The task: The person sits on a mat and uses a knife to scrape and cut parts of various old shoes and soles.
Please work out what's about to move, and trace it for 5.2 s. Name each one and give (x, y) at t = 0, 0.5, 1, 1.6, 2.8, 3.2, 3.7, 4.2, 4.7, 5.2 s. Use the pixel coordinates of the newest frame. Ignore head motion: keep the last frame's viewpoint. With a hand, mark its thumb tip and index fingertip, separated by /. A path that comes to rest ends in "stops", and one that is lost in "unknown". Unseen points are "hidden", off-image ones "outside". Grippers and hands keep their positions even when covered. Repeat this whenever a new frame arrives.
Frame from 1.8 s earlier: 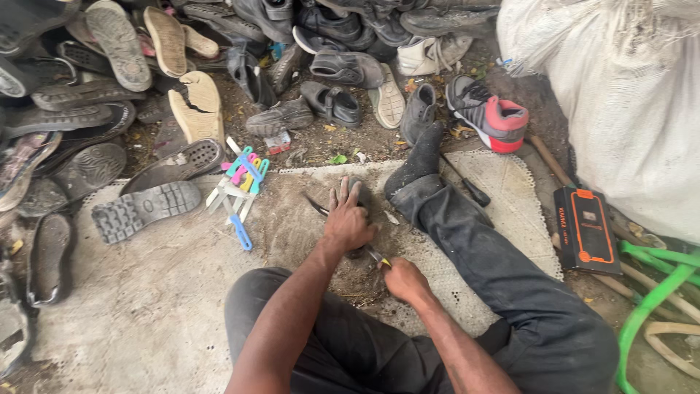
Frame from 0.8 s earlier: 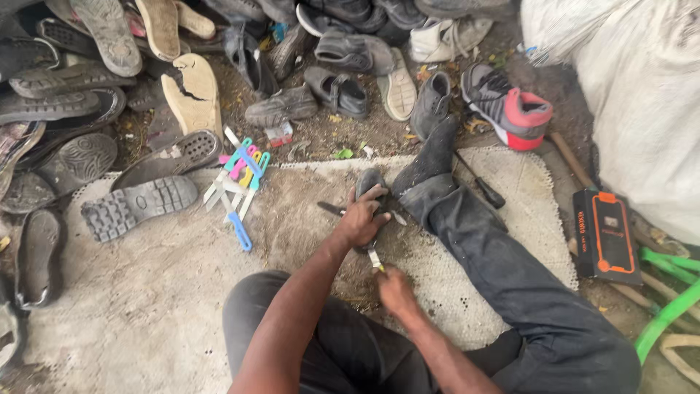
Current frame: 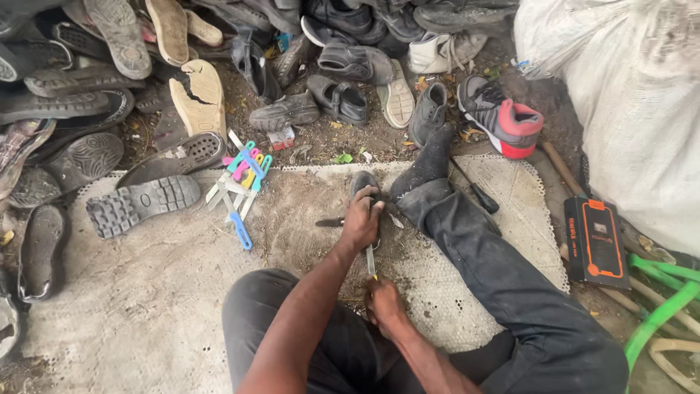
yellow-handled knife: (373, 274) (397, 256) (386, 251) (372, 247) (388, 241) (382, 247) (378, 256) (381, 282) (391, 268) (395, 265)
small black shoe sole: (364, 210) (362, 207) (359, 199) (362, 203) (370, 209) (372, 209) (370, 210) (365, 210) (366, 225) (367, 223)
dark grey shoe upper: (364, 185) (351, 190) (350, 184) (354, 187) (369, 198) (374, 198) (372, 197) (363, 190) (373, 197) (376, 191)
left hand: (380, 205)/(376, 208) (388, 242)/(383, 227) (391, 226)/(390, 220) (390, 214)/(394, 210) (382, 222)/(379, 212) (378, 217)/(373, 210) (378, 214)/(372, 208) (373, 206)/(371, 210) (378, 222)/(372, 209) (378, 206)/(372, 203)
right hand: (370, 276)/(365, 286) (394, 262)/(397, 270) (384, 253)/(379, 262) (367, 253)/(362, 260) (384, 243)/(382, 251) (379, 252)/(376, 261) (375, 259)/(374, 264) (379, 284)/(377, 286) (388, 273)/(391, 276) (396, 271)/(391, 274)

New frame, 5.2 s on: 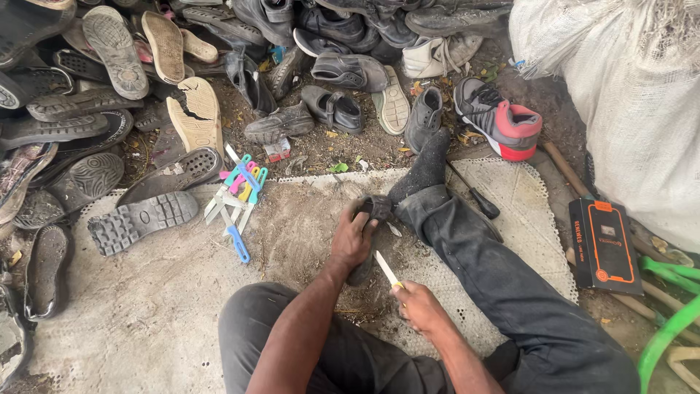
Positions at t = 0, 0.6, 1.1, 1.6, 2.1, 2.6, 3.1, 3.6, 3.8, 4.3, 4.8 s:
yellow-handled knife: (395, 282) (390, 264) (389, 264) (393, 290) (389, 302) (380, 310) (379, 297) (398, 282) (402, 277) (394, 273) (390, 279)
small black shoe sole: (365, 241) (369, 244) (372, 239) (370, 240) (371, 237) (371, 238) (365, 227) (352, 241) stops
dark grey shoe upper: (373, 208) (373, 210) (379, 206) (378, 204) (378, 203) (378, 203) (364, 194) (330, 202) (336, 202) (339, 206) (342, 204)
left hand: (376, 224)/(370, 221) (371, 222)/(366, 226) (378, 221)/(371, 222) (378, 223)/(370, 227) (379, 222)/(373, 224) (378, 220)/(373, 223) (363, 210)/(362, 216) (379, 237)/(382, 206) (392, 253)/(386, 241) (389, 257)/(385, 249) (392, 251)/(388, 245)
right hand: (396, 289)/(392, 292) (392, 268)/(394, 278) (392, 269)/(396, 279) (393, 294)/(395, 301) (389, 311)/(392, 316) (380, 312)/(383, 320) (381, 307)/(379, 313) (399, 288)/(402, 283) (402, 281)/(407, 276) (394, 279)/(398, 279) (388, 286)/(391, 289)

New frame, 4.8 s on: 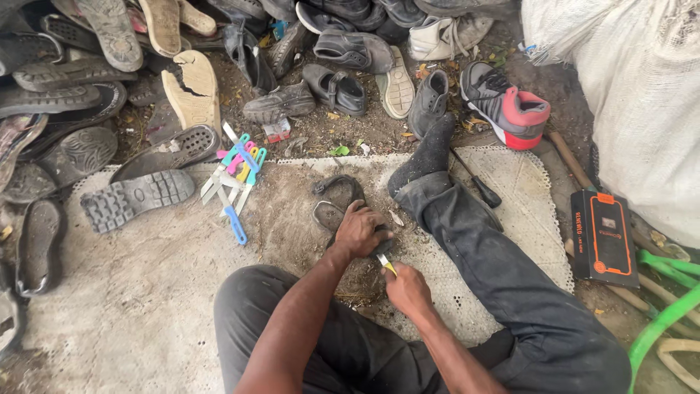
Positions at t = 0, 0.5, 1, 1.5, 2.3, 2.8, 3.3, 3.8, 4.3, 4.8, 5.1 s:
yellow-handled knife: (388, 265) (401, 252) (394, 251) (386, 278) (362, 308) (405, 257) (404, 253) (398, 253) (394, 251) (387, 247) (384, 251)
small black shoe sole: (352, 228) (363, 241) (355, 243) (355, 241) (359, 235) (353, 239) (355, 240) (357, 237) (353, 229) (346, 242) (346, 242)
dark grey shoe upper: (341, 188) (300, 228) (299, 227) (300, 226) (298, 226) (285, 227) (291, 237) (294, 234) (293, 235) (134, 251) outside
left hand: (391, 237)/(387, 230) (375, 213)/(363, 213) (371, 210)/(368, 214) (369, 205)/(366, 208) (357, 195)/(356, 199) (349, 206)/(344, 199) (374, 248)/(356, 216) (377, 245)/(357, 213) (363, 240)/(356, 221) (113, 251)/(119, 233) outside
right hand: (387, 271)/(389, 274) (400, 260)/(404, 254) (393, 260)/(397, 255) (384, 282)/(387, 278) (365, 315)/(365, 313) (405, 268)/(407, 247) (405, 267)/(409, 246) (399, 263)/(401, 244) (398, 260)/(398, 241) (394, 259)/(393, 239) (389, 260)/(388, 240)

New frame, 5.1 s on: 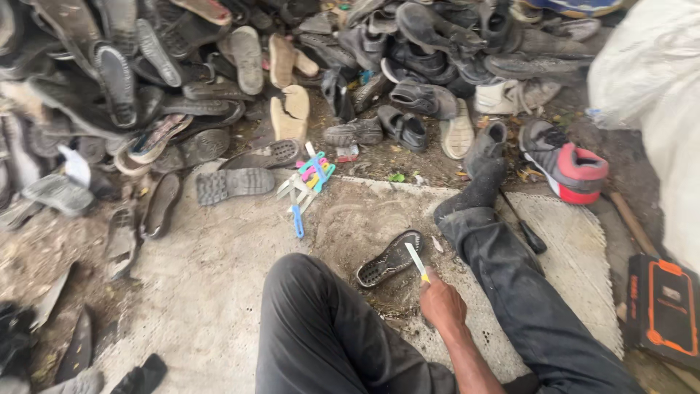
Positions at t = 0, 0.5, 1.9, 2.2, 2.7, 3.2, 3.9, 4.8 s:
yellow-handled knife: (423, 274) (464, 279) (427, 296) (425, 298) (426, 295) (444, 272) hidden (432, 269)
pale green perforated shoe upper: hidden hidden hidden hidden (458, 127) (391, 205) (409, 225) (389, 232)
cream shoe sole: (456, 129) (456, 129) (456, 129) (457, 119) (440, 126) (433, 159) (419, 223) hidden
left hand: (94, 295)/(84, 284) (394, 276)/(390, 243) (452, 149)/(454, 143) (458, 154)/(452, 144) (431, 134)/(421, 144) (382, 216)/(376, 204) (410, 225)/(420, 215) (385, 218)/(399, 218)
right hand: (427, 282)/(430, 265) (462, 290)/(466, 271) (430, 303)/(438, 289) (430, 303)/(437, 289) (429, 300)/(437, 288) (439, 277)/(446, 266) (417, 241)/(421, 226) (471, 239)/(470, 238)

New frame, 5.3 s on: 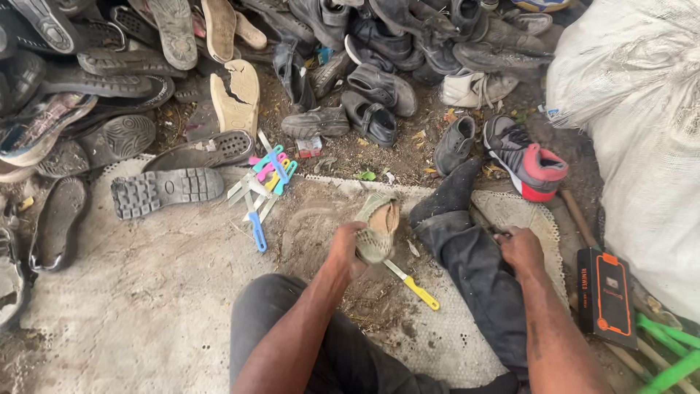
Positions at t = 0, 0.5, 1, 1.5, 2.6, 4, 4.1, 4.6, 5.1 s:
pale green perforated shoe upper: (377, 228) (370, 203) (360, 212) (345, 208) (357, 205) (370, 223) (365, 219) (386, 249) (376, 270)
cream shoe sole: hidden (353, 200) (348, 197) (339, 196) (349, 198) (394, 231) (390, 230) (386, 233) (369, 227)
black-handled screwdriver: (492, 229) (454, 257) (397, 299) (388, 314) (382, 309) (428, 307) (428, 307) (394, 304) (402, 329)
left hand: (364, 228)/(374, 228) (362, 227)/(356, 182) (342, 211)/(373, 207) (360, 222)/(341, 201) (366, 232)/(364, 201) (410, 284)/(401, 241) (411, 284)/(400, 241) (390, 229)/(383, 230) (350, 202)/(355, 227)
right hand: (496, 236)/(500, 231) (451, 286)/(444, 278) (394, 312)/(397, 295) (387, 328)/(394, 307) (379, 319)/(382, 304) (433, 302)/(412, 296) (433, 304)/(411, 299) (389, 311)/(381, 301) (403, 339)/(408, 314)

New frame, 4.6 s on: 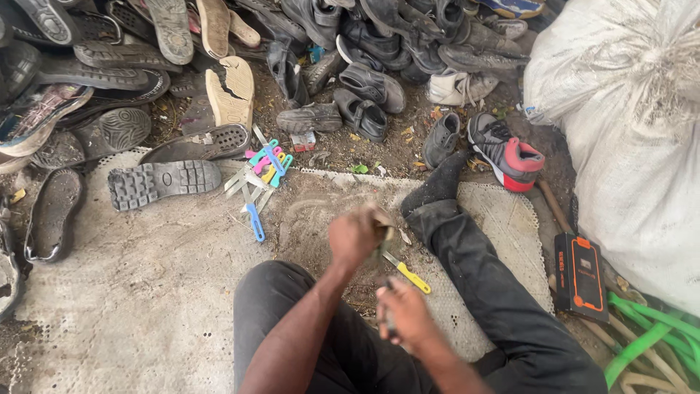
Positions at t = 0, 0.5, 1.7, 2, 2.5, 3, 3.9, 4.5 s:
pale green perforated shoe upper: (378, 235) (369, 257) (388, 253) (388, 253) (377, 242) (290, 247) hidden hidden
cream shoe sole: (377, 222) (361, 217) (306, 200) (114, 18) outside outside stops
black-handled screwdriver: (387, 287) (395, 309) (422, 309) (417, 313) (407, 321) (412, 305) hidden hidden
small dusty grey shoe: (308, 118) (308, 118) (308, 118) (308, 118) (308, 118) (308, 118) (308, 118) (324, 118)
left hand: (381, 217)/(375, 219) (343, 194)/(348, 218) (272, 193)/(281, 195) (213, 118)/(198, 110) (380, 254)/(373, 253) (270, 267)/(268, 255) (313, 155)/(301, 132) (312, 142)/(304, 123)
right hand: (383, 294)/(375, 285) (396, 319)/(400, 296) (425, 326)/(429, 307) (417, 326)/(422, 310) (405, 331)/(403, 312) (409, 315)/(409, 300) (413, 294)/(418, 277) (401, 299)/(412, 283)

